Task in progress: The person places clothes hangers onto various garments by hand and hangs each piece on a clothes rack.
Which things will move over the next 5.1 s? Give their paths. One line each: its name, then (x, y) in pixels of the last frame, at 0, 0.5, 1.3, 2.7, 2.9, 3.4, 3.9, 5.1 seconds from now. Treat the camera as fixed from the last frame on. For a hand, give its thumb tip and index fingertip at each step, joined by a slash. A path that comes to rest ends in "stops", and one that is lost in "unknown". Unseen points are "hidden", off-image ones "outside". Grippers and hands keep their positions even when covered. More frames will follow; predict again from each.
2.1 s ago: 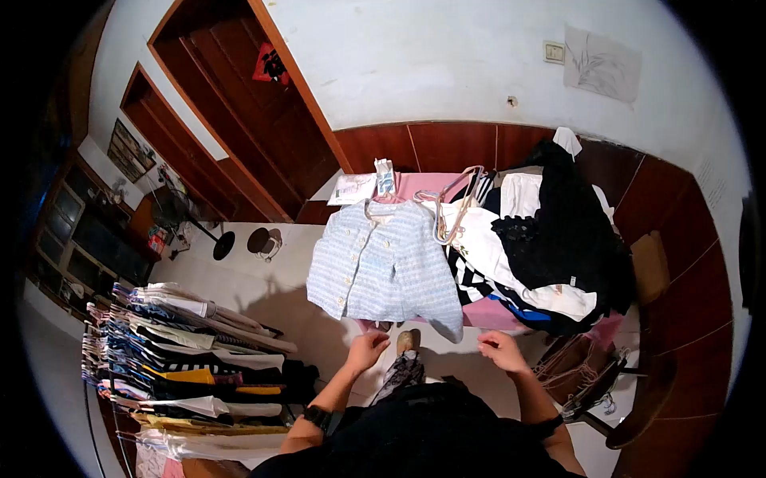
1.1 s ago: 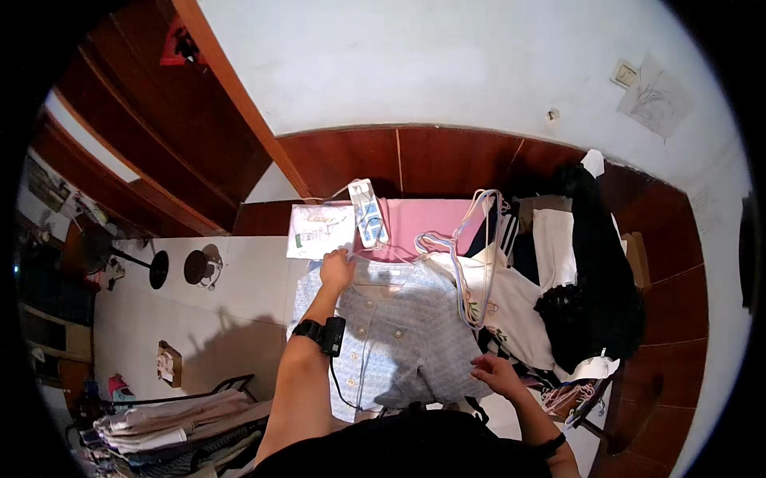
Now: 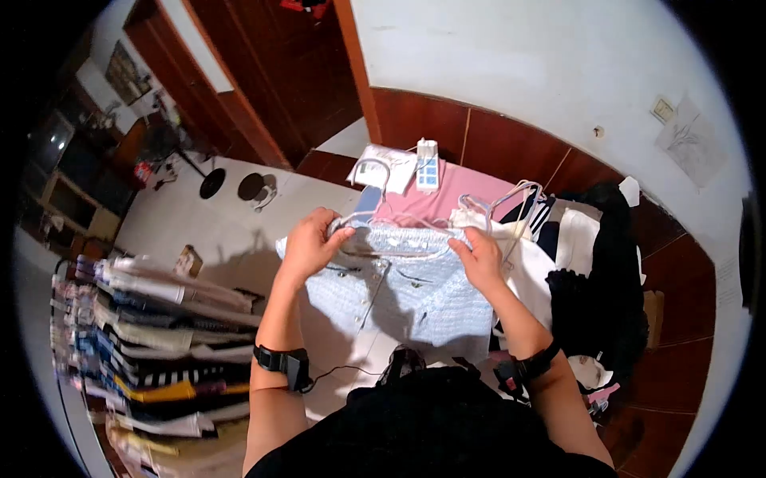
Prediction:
light blue tweed jacket: (389, 287) (361, 448) outside outside outside (178, 449) (224, 444) (224, 444)
pale pink hanger: (383, 217) (313, 397) outside outside (131, 467) (128, 432) (131, 450) hidden
left hand: (347, 227)/(337, 220) (289, 458)/(271, 444) outside outside (137, 476)/(130, 471) (132, 442)/(126, 439) (257, 472)/(249, 465) (457, 378)/(458, 374)
right hand: (448, 239)/(465, 242) (423, 400)/(429, 381) outside outside outside (154, 453)/(147, 445) (279, 443)/(278, 435) (528, 389)/(530, 384)

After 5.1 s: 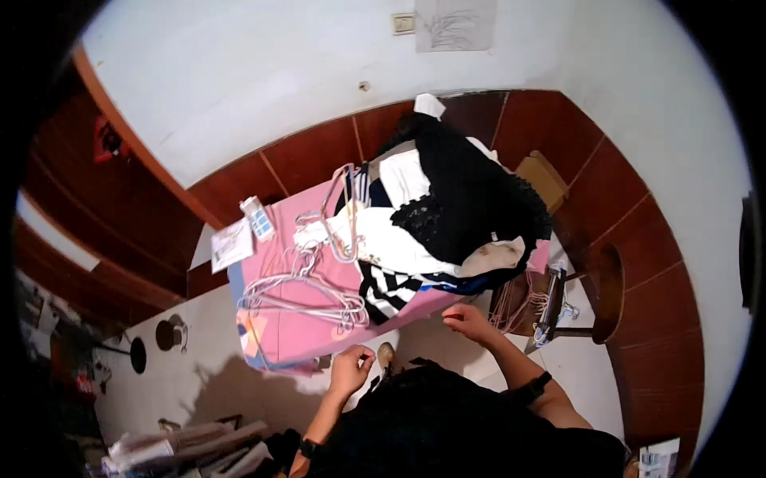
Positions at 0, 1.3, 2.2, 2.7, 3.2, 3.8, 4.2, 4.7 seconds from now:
black lace top: (469, 197) (473, 194) (447, 306) (387, 470) (335, 458) (284, 362) (298, 335) (302, 333)
white plastic hanger: hidden hidden hidden hidden hidden (294, 304) (302, 303) (267, 295)
left hand: (371, 355)/(369, 352) (446, 268)/(454, 257) (459, 426)/(454, 407) outside/(401, 459) (336, 470)/(335, 468) (273, 393)/(272, 384) (276, 338)/(278, 335) (272, 329)/(274, 320)
right hand: (442, 315)/(442, 311) (475, 264)/(466, 267) (464, 401)/(455, 393) (430, 470)/(421, 464) (360, 424)/(343, 419) (330, 302)/(329, 289) (332, 296)/(331, 288) (302, 297)/(307, 294)

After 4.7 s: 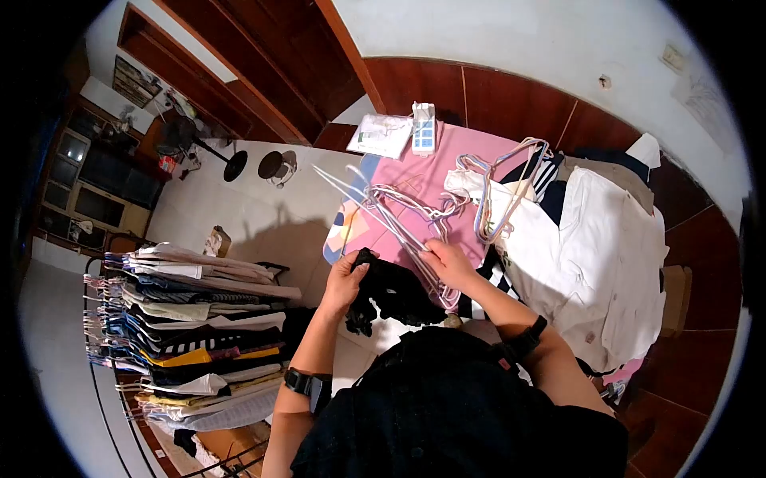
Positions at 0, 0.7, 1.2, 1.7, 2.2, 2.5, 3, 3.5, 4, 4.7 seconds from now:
black lace top: (393, 293) (335, 382) (320, 419) (321, 427) (365, 408) (385, 399) (340, 412) (346, 417) (339, 425) (345, 433)
white plastic hanger: (389, 221) (349, 307) (344, 374) (343, 386) (369, 382) (394, 366) (428, 388) (360, 390) (307, 395) (302, 407)
left hand: (369, 260)/(377, 254) (293, 363)/(301, 361) (268, 398)/(274, 398) (268, 399)/(273, 393) (318, 370)/(307, 365) (321, 381)/(324, 370) (287, 390)/(298, 380) (351, 411)/(341, 407) (284, 428)/(277, 422) (280, 433)/(271, 424)
right hand: (421, 252)/(428, 251) (348, 343)/(348, 330) (333, 384)/(336, 384) (336, 400)/(344, 398) (364, 406)/(366, 400) (382, 382)/(387, 378) (443, 396)/(422, 378) (359, 393)/(359, 385) (370, 409)/(363, 399) (399, 376)/(374, 358)

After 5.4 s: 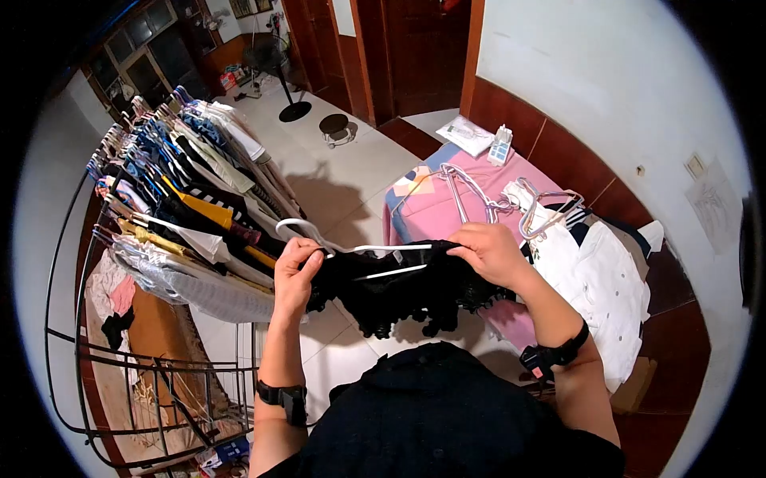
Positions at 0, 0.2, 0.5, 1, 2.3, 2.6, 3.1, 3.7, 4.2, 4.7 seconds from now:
black lace top: (401, 293) (404, 291) (395, 287) (335, 276) (355, 306) (347, 333) (271, 366) (165, 315) (172, 296) (183, 286)
white plastic hanger: (347, 257) (363, 244) (365, 239) (307, 247) (295, 202) (271, 267) (205, 308) (126, 265) (131, 257) (135, 265)
left hand: (322, 251)/(323, 250) (306, 248)/(309, 245) (313, 253)/(312, 244) (245, 251)/(242, 250) (221, 268)/(210, 258) (214, 309)/(193, 296) (176, 324)/(173, 322) (108, 273)/(108, 273) (119, 264)/(118, 262) (190, 318)/(185, 312)
right hand: (451, 249)/(454, 241) (468, 244)/(471, 237) (469, 245)/(469, 237) (461, 225)/(458, 213) (442, 209)/(447, 198) (414, 273)/(418, 256) (276, 330)/(283, 316) (141, 268)/(148, 263) (143, 262)/(152, 257) (292, 314)/(297, 297)

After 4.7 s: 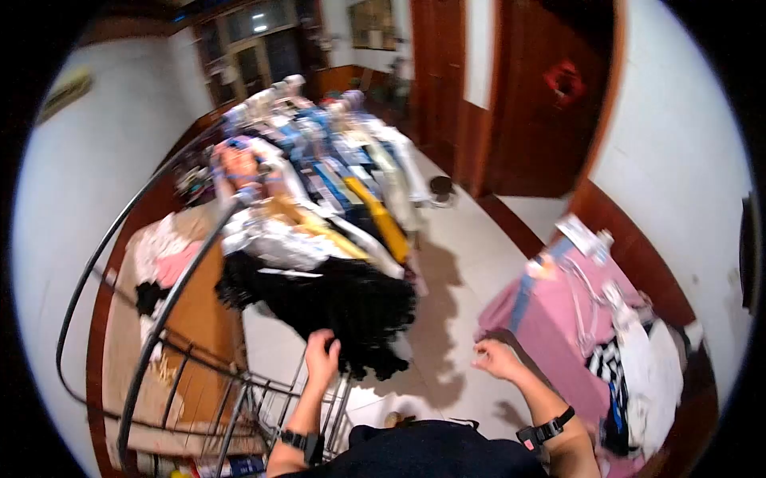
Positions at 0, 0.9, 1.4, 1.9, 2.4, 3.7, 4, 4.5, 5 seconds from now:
white buttoned jacket: (649, 376) (649, 376) (649, 376) (665, 376) (690, 364) (615, 417) (577, 372) (503, 322) (504, 327)
left hand: (336, 341)/(331, 333) (585, 420)/(583, 416) (639, 408)/(639, 406) (652, 417)/(656, 408) (713, 336)/(712, 336) (667, 384)/(661, 388) (561, 326)/(569, 311) (510, 275)/(519, 274) (522, 296)/(525, 300)
right hand: (471, 362)/(476, 347) (587, 457)/(584, 455) (636, 436)/(635, 442) (666, 410)/(667, 416) (677, 393)/(677, 395) (641, 424)/(642, 407) (627, 392)/(621, 384) (577, 300)/(569, 301) (537, 318)/(536, 317)

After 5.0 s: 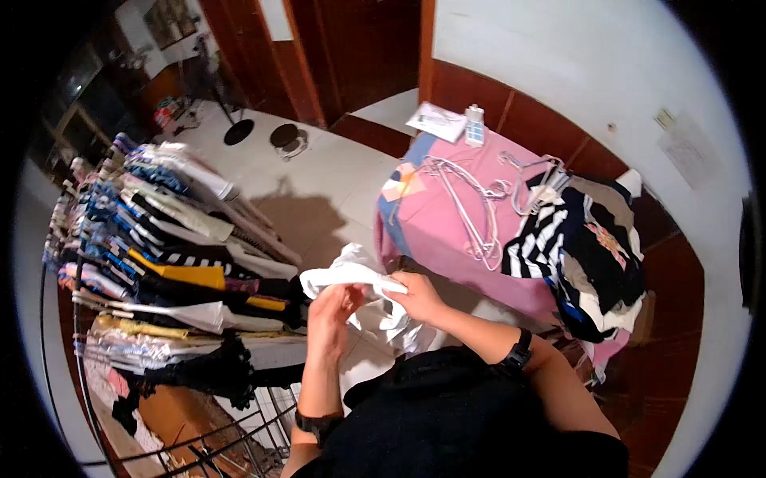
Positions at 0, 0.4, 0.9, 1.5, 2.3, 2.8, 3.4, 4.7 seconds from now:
white buttoned jacket: (365, 296) (459, 310) (538, 260) (538, 208) (528, 200) (538, 187) (519, 206) (413, 334)
bunch of pastel hangers: (533, 183) (533, 183) (533, 183) (529, 181) (531, 183) (532, 165) (476, 190) (505, 225)
left hand: (338, 284)/(350, 281) (414, 302)/(424, 270) (504, 258)/(507, 254) (504, 198)/(505, 199) (520, 193)/(518, 192) (515, 204)/(514, 207) (498, 224)/(497, 222) (402, 309)/(408, 300)
right hand: (383, 289)/(386, 284) (446, 313)/(451, 305) (551, 254)/(547, 240) (528, 167)/(528, 168) (515, 175)/(519, 166) (515, 147)/(513, 141) (460, 168)/(459, 165) (557, 297)/(552, 299)

